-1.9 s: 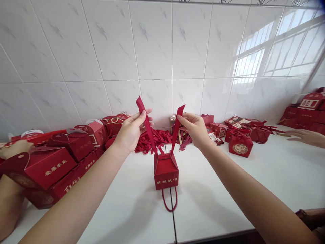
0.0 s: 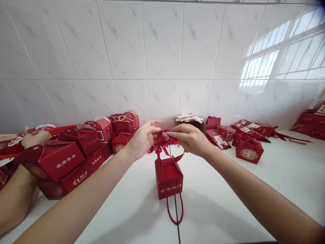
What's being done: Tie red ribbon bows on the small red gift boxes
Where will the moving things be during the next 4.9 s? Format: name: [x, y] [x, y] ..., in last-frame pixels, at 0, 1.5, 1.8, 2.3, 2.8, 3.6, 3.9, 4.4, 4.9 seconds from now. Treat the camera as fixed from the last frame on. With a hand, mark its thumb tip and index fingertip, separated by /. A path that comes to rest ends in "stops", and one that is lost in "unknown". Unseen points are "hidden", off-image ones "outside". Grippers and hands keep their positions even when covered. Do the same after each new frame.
small red gift box with cord handle: [169, 178] [168, 179] [169, 178] [173, 184] [170, 185] [174, 193] stops
red satin ribbon: [164, 136] [165, 166] [166, 167] [168, 162] [167, 164] [172, 168] [170, 168] [171, 174] [170, 176]
left hand: [160, 131]/[161, 122] [157, 166]/[151, 174] [152, 165]/[150, 172] [164, 163]/[168, 166] [163, 168]/[170, 170] [166, 170]/[171, 177] [169, 169]/[173, 172] [165, 173]/[163, 178] [165, 174]/[157, 183]
right hand: [174, 137]/[166, 136] [178, 161]/[175, 158] [182, 158]/[184, 159] [176, 157]/[179, 164] [164, 167]/[168, 171] [175, 173]/[177, 173] [175, 174]/[175, 175] [184, 171]/[185, 172] [187, 174]/[189, 176]

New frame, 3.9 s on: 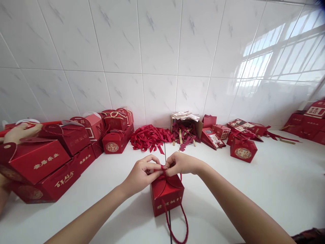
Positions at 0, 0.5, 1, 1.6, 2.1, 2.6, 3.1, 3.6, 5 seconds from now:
small red gift box with cord handle: [167, 193] [165, 193] [164, 194] [164, 194] [163, 193] [192, 157] [213, 132] stops
red satin ribbon: [164, 169] [164, 175] [163, 177] [164, 179] [163, 176] hidden hidden hidden hidden
red satin ribbon: hidden hidden hidden hidden hidden hidden hidden [160, 148] [185, 145]
left hand: [162, 170]/[166, 173] [158, 174]/[156, 180] [158, 176]/[150, 185] [145, 171]/[143, 178] [145, 160]/[150, 167] [142, 153]/[145, 157] [145, 159]/[145, 153] [144, 159]/[148, 153] [124, 143]/[109, 136]
right hand: [168, 175]/[169, 176] [179, 171]/[180, 173] [182, 175]/[183, 177] [186, 183]/[187, 186] [178, 207]/[167, 162] unknown

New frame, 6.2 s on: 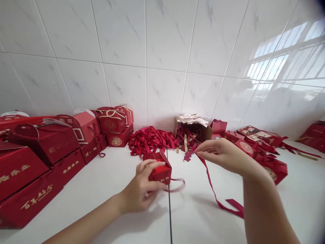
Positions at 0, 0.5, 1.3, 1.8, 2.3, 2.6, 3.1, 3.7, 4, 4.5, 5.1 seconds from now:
small red gift box with cord handle: [158, 169] [160, 179] [161, 185] [159, 185] [159, 183] [164, 184] [167, 186] [167, 184] [167, 184] [167, 181] [166, 181]
red satin ribbon: [216, 197] [197, 194] [195, 197] [192, 196] [194, 163] [180, 182] [180, 186] [178, 176] [169, 167] stops
left hand: [154, 188]/[166, 188] [163, 168]/[165, 160] [164, 168]/[169, 167] [160, 157]/[161, 162] [156, 165]/[154, 163] [159, 164]/[158, 164] [158, 167]/[159, 165] [142, 165]/[138, 168] [152, 158]/[147, 165] [161, 165]/[152, 169] [159, 160]/[145, 165]
right hand: [197, 155]/[195, 160] [172, 157]/[167, 154] [172, 167]/[165, 161] [164, 159]/[163, 161] [243, 129]/[239, 135] [167, 156]/[171, 162] [162, 163]/[166, 169] [174, 155]/[182, 159] [180, 169]/[198, 174] [180, 162]/[185, 166] [184, 172]/[190, 170]

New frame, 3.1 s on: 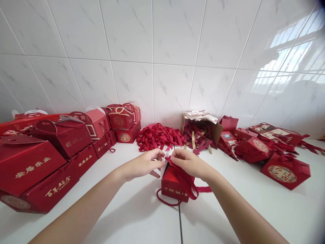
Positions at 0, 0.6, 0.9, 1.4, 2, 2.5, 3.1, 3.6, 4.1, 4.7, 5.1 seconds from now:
small red gift box with cord handle: [176, 182] [176, 179] [176, 179] [176, 177] [176, 176] [176, 176] [175, 175] [175, 175] [175, 175] [181, 176] [191, 182]
red satin ribbon: [190, 182] [187, 172] [178, 163] [178, 161] [178, 162] [178, 161] [177, 165] [177, 160] [177, 159] [196, 150] [202, 158]
left hand: [168, 163]/[168, 160] [151, 160]/[147, 163] [161, 154]/[155, 160] [170, 160]/[161, 164] [167, 155]/[154, 160] [166, 152]/[154, 158] [166, 160]/[153, 162] [159, 161]/[155, 165] [159, 157]/[161, 150] [165, 127]/[166, 132] [163, 123]/[166, 127]
right hand: [171, 159]/[175, 164] [183, 151]/[192, 155] [190, 165]/[208, 171] [189, 158]/[194, 162] [194, 168]/[200, 167] [198, 171]/[200, 166] [197, 170]/[201, 173] [201, 188]/[197, 192] [203, 169]/[196, 144] [222, 128]/[223, 125] [242, 121]/[240, 123]

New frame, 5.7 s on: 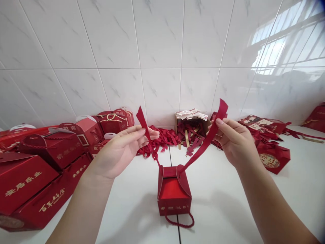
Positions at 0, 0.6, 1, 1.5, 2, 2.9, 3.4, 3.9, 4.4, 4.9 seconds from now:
small red gift box with cord handle: [174, 192] [174, 190] [179, 188] [176, 189] [173, 191] [174, 194] [175, 194] [174, 191] [174, 193] [178, 197]
red satin ribbon: [187, 165] [188, 165] [190, 165] [189, 166] [191, 173] [170, 151] [178, 166] [173, 175] [174, 177] [177, 180]
left hand: [145, 129]/[147, 133] [143, 125]/[145, 129] [144, 128]/[145, 130] [143, 126]/[147, 129] [160, 134]/[163, 143] [169, 144]/[171, 143] [137, 155]/[141, 150] [157, 167]/[154, 171] [171, 173]/[159, 182] [159, 197]/[153, 200]
right hand: [219, 120]/[215, 124] [232, 115]/[229, 115] [234, 115]/[234, 114] [229, 117]/[228, 116] [199, 132]/[197, 131] [189, 152]/[174, 155] [223, 161]/[223, 168] [197, 165]/[193, 157] [186, 168]/[190, 166] [204, 185]/[207, 192]

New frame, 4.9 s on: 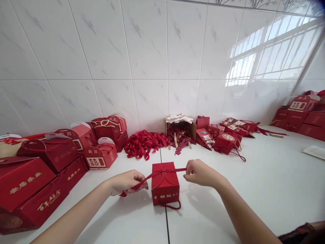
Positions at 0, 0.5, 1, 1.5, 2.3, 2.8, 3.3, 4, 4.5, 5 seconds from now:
small red gift box with cord handle: [165, 184] [167, 191] [166, 190] [166, 185] [167, 191] [182, 168] [272, 136] stops
red satin ribbon: [164, 171] [167, 167] [166, 168] [164, 172] [164, 176] [180, 155] hidden hidden hidden hidden
light red gift box with white handle: [101, 155] [101, 155] [101, 155] [101, 155] [101, 155] [101, 155] [101, 155] [104, 153] [112, 152] hidden
left hand: [149, 185]/[144, 189] [162, 170]/[167, 174] [162, 172]/[168, 179] [154, 170]/[153, 173] [154, 172]/[149, 183] [151, 167]/[151, 165] [144, 166]/[141, 158] [115, 159]/[95, 148] [115, 158]/[96, 145] unknown
right hand: [186, 174]/[188, 179] [165, 169]/[167, 175] [172, 175]/[172, 174] [179, 174]/[181, 172] [182, 174]/[186, 177] [189, 171]/[186, 151] [199, 148]/[206, 140] [193, 159]/[194, 155] stops

